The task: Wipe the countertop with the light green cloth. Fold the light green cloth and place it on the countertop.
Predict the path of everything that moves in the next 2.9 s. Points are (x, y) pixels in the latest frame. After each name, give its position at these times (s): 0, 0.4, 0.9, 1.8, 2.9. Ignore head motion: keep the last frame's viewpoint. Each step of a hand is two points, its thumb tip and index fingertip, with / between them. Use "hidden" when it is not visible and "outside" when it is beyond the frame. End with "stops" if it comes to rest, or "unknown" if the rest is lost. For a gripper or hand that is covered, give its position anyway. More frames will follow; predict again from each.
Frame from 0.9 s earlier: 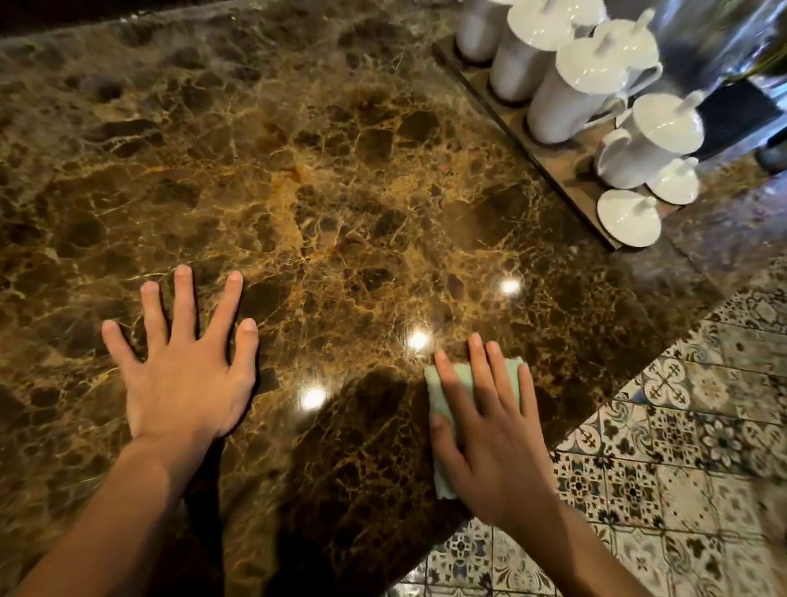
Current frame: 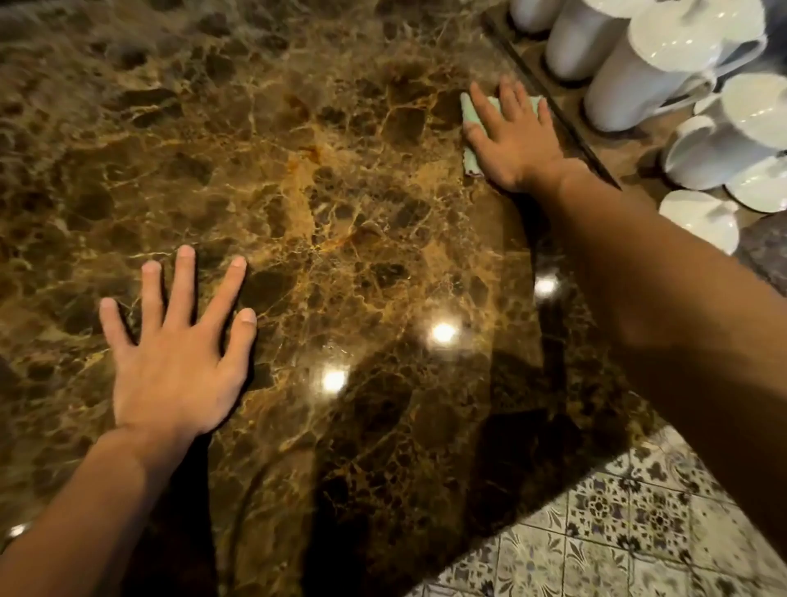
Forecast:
light green cloth: (502, 132) (588, 249) (621, 379) outside outside
left hand: (244, 311)/(233, 259) (241, 311)/(230, 265) (358, 366)/(336, 310) outside outside
right hand: (470, 124)/(476, 88) (566, 246)/(557, 202) (590, 371)/(591, 314) outside/(218, 562) outside

